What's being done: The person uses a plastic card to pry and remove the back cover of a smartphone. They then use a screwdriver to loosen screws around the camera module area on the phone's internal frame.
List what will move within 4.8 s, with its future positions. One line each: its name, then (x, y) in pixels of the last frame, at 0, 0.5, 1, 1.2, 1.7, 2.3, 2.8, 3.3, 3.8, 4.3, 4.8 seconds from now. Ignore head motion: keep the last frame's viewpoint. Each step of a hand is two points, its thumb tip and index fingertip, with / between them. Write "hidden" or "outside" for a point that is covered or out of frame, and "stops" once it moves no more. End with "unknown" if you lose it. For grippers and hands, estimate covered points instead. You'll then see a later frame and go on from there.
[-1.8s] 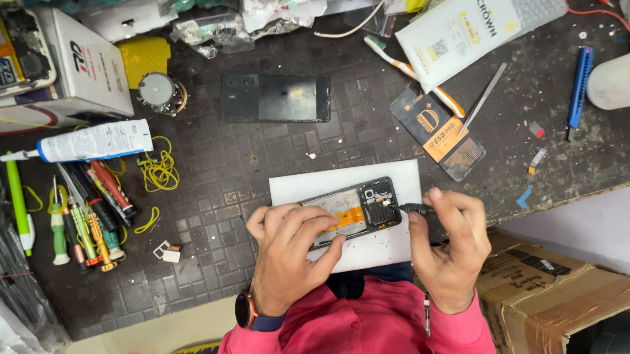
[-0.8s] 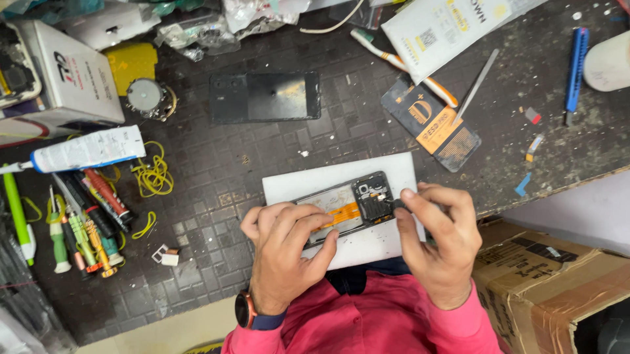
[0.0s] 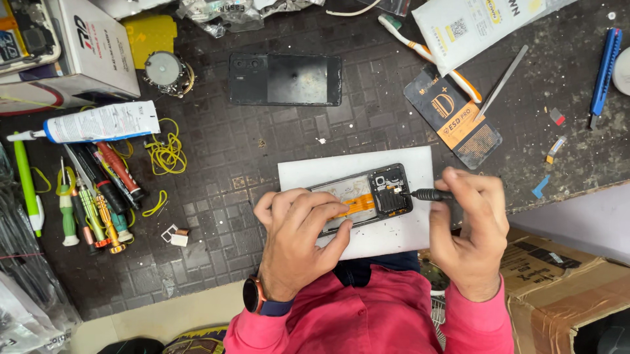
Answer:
black precision screwdriver: (433, 195) (430, 197) (433, 196) (432, 198) (442, 198) (403, 222) (434, 202) (451, 184) (449, 181) (446, 182) (431, 173)
left hand: (347, 224)/(340, 211) (345, 223)/(340, 210) (345, 223)/(339, 210) (345, 222)/(340, 210) (348, 223)/(340, 210) (353, 227)/(346, 217) (349, 224)/(344, 224) stops
right hand: (434, 199)/(444, 172) (431, 205)/(446, 177) (431, 200)/(453, 172) (431, 204)/(450, 179) (438, 204)/(466, 176) (403, 227)/(429, 197) (428, 205)/(459, 187) (447, 186)/(482, 170) (446, 186)/(478, 171) (442, 185)/(474, 167) (421, 176)/(449, 149)

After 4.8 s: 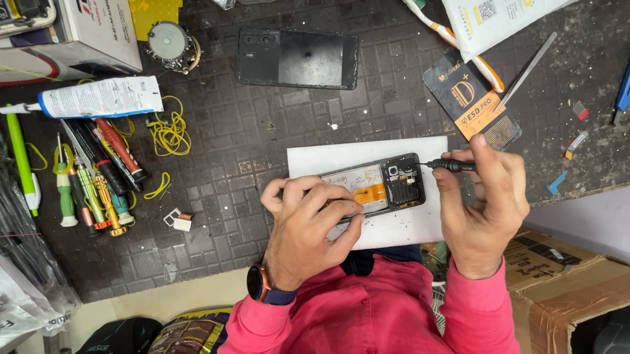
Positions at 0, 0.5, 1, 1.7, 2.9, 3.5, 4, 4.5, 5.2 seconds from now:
black precision screwdriver: (453, 165) (446, 169) (458, 161) (452, 163) (453, 163) (452, 163) (454, 163) (453, 159) (462, 175)
right hand: (439, 168)/(477, 141) (443, 172)/(466, 144) (448, 167)/(495, 155) (443, 172)/(492, 164) (453, 169)/(493, 167) (444, 168)/(492, 167) (444, 171)/(495, 166) (448, 168)/(495, 161) (457, 177)/(513, 173)

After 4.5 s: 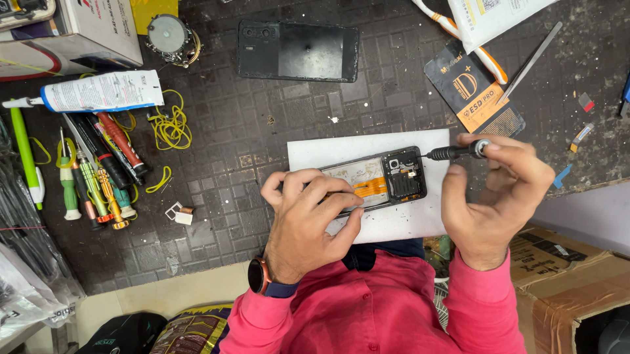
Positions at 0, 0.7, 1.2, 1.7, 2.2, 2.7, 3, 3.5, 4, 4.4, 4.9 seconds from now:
black precision screwdriver: (455, 152) (464, 168) (455, 157) (436, 164) (436, 164) (437, 161) (437, 162) (437, 160) (437, 155) (434, 162) (442, 156)
right hand: (450, 162)/(498, 154) (459, 171)/(517, 166) (449, 163)/(501, 160) (421, 173)/(470, 165) (419, 169)/(470, 162) (431, 169)/(473, 161) (430, 171)/(473, 160) (420, 169)/(474, 155) (429, 169)/(472, 154) (425, 170)/(474, 159) (432, 167)/(479, 153)

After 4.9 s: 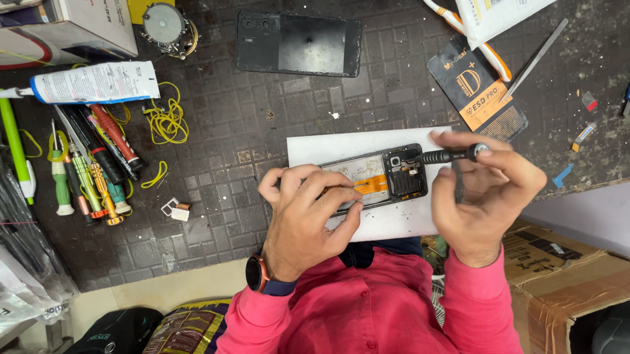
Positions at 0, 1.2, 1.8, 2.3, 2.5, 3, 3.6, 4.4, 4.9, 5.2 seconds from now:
black precision screwdriver: (447, 155) (448, 153) (444, 168) (412, 189) (412, 189) (408, 187) (455, 165) (427, 177) (417, 186) (423, 175)
right hand: (437, 167)/(487, 153) (431, 163)/(485, 152) (429, 177)/(488, 168) (402, 198)/(455, 181) (402, 197)/(455, 182) (400, 194)/(453, 178) (440, 168)/(496, 166) (403, 179)/(460, 182) (400, 191)/(435, 192) (413, 183)/(447, 177)

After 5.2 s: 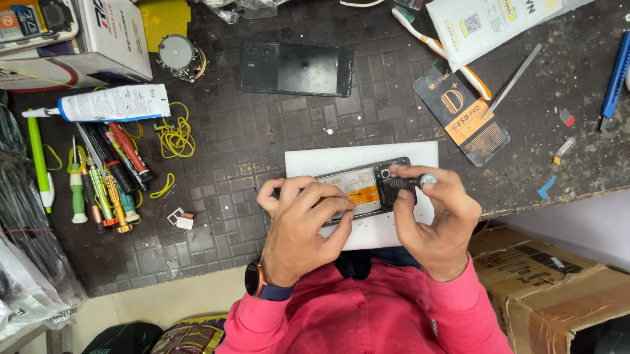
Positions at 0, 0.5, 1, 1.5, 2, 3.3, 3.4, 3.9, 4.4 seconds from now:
black precision screwdriver: (408, 183) (411, 182) (410, 176) (407, 181) (409, 178) (419, 183) (422, 179) (420, 162) (401, 167)
left hand: (350, 214)/(348, 211) (349, 213)/(348, 208) (348, 214)/(347, 209) (354, 218)/(353, 213) (376, 202)/(375, 185) (375, 194)/(371, 185) (374, 192)/(369, 185) (369, 190)/(367, 182) (368, 191)/(366, 180)
right hand: (400, 191)/(428, 184) (394, 188)/(430, 181) (404, 188)/(437, 179) (399, 190)/(431, 182) (402, 188)/(437, 178) (409, 188)/(462, 179) (413, 183)/(469, 174) (408, 170)/(455, 161) (391, 176)/(424, 165)

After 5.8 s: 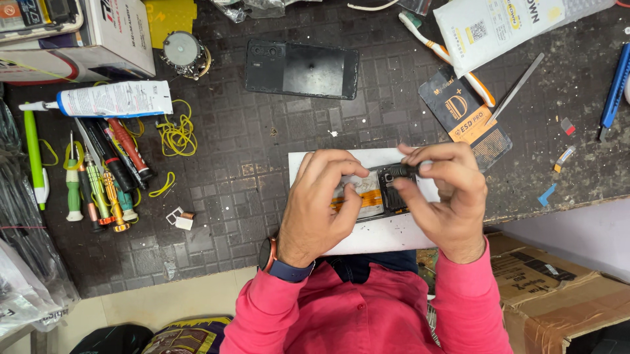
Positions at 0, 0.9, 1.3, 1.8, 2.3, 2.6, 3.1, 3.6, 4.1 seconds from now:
black precision screwdriver: (407, 170) (408, 171) (407, 171) (407, 169) (412, 168) (414, 170) (408, 176) (409, 186) (407, 191)
opened smartphone with orange flex cable: (350, 195) (349, 195) (348, 195) (347, 194) (350, 194) (353, 196) (357, 210) (352, 210) (352, 211)
left hand: (349, 188)/(360, 171) (355, 190)/(364, 179) (355, 191)/(364, 180) (355, 190)/(364, 179) (366, 198)/(368, 173) (389, 227)/(376, 157) (393, 233)/(377, 162) (374, 241)/(357, 174) (372, 241)/(358, 180)
right hand: (398, 180)/(430, 163) (405, 180)/(437, 165) (398, 181)/(435, 167) (404, 177)/(438, 159) (406, 178)/(443, 165) (406, 176)/(445, 164) (393, 181)/(431, 169) (404, 190)/(436, 183) (399, 195)/(431, 190)

